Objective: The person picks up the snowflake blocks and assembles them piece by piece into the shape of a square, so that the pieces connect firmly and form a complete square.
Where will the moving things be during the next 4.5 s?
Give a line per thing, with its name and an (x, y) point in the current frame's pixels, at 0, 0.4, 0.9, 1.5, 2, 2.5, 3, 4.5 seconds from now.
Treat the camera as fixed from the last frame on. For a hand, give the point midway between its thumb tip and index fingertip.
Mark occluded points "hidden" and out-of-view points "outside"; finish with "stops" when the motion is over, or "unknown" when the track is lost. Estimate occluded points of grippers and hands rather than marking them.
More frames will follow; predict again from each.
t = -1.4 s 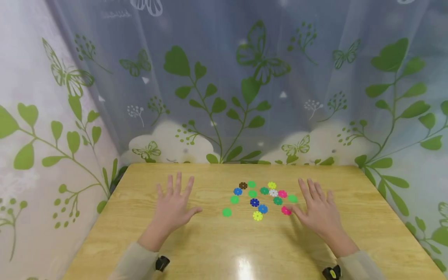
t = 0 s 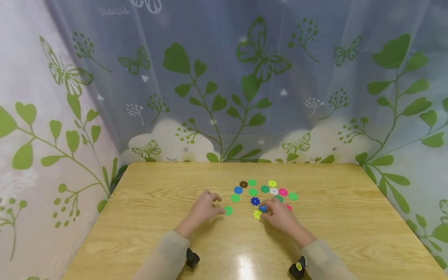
light green snowflake block: (228, 210) (228, 210) (228, 210) (228, 210) (228, 211) (230, 205) (232, 194) (236, 198)
yellow snowflake block: (258, 214) (258, 214) (257, 213) (257, 214) (254, 211) (251, 200) (249, 195) (242, 196)
left hand: (224, 202) (228, 207) (228, 208) (228, 207) (227, 206) (229, 198) (230, 189) (235, 193)
right hand: (258, 207) (255, 210) (255, 210) (255, 211) (253, 208) (250, 196) (249, 190) (242, 195)

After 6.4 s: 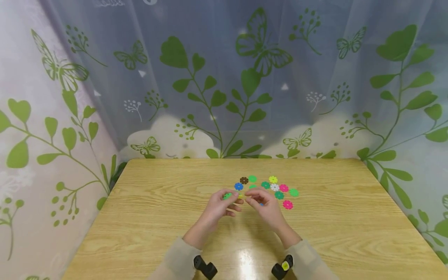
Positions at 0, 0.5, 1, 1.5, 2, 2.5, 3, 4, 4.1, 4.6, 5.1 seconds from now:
pink snowflake block: (288, 205) (288, 205) (288, 205) (288, 205) (287, 204) (287, 205) (280, 202) (258, 194) (254, 195) (245, 194) (242, 198)
right hand: (245, 194) (263, 192) (281, 192) (288, 196) (284, 201) (284, 200) (279, 195) (258, 190) (254, 190) (245, 189) (243, 192)

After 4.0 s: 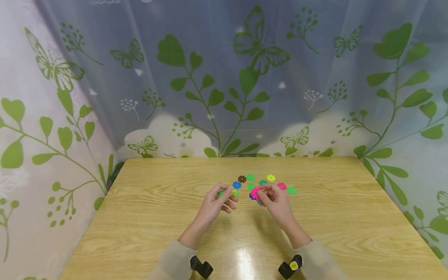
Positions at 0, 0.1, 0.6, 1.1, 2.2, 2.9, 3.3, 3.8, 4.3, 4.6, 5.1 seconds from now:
yellow snowflake block: (234, 192) (235, 191) (234, 193) (234, 196) (234, 197) (233, 199) (232, 200) (229, 198) stops
pink snowflake block: (255, 193) (251, 194) (243, 193) (240, 196) (239, 198) (240, 199) (240, 199) (238, 198) stops
left hand: (232, 188) (232, 188) (232, 189) (233, 192) (234, 191) (240, 193) (239, 194) (236, 192) (233, 194) stops
right hand: (256, 188) (252, 188) (243, 188) (241, 191) (240, 190) (241, 192) (241, 193) (253, 191) (271, 190) (277, 190) (283, 191)

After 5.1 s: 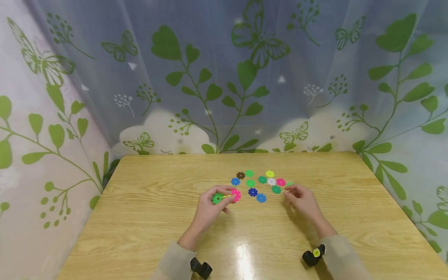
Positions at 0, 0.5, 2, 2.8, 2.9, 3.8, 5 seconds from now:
light green snowflake block: (289, 185) (291, 186) (286, 190) (276, 187) (274, 187) (256, 189) (245, 193)
right hand: (282, 188) (287, 183) (285, 186) (273, 182) (272, 183) (256, 186) (244, 191)

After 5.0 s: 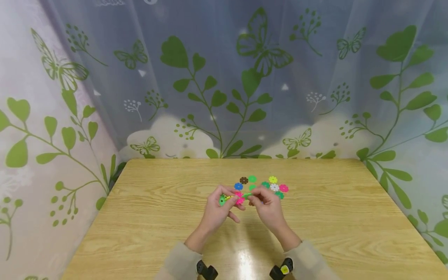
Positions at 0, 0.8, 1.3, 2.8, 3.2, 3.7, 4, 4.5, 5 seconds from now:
right hand: (247, 194) (249, 193) (249, 196) (247, 198) (246, 198) (261, 194) (274, 190) (283, 183) (282, 182)

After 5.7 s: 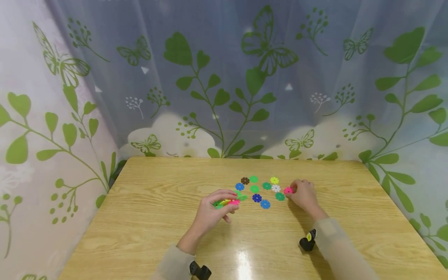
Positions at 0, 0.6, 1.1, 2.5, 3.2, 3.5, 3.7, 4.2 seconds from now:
light green snowflake block: (220, 205) (218, 203) (219, 203) (221, 205) (219, 204) (221, 207) (224, 209) (229, 225)
pink snowflake block: (288, 191) (285, 191) (273, 192) (250, 194) (249, 193) (251, 189) (251, 189) (248, 195)
right hand: (285, 188) (282, 187) (271, 188) (250, 189) (248, 189) (250, 185) (251, 185) (248, 189)

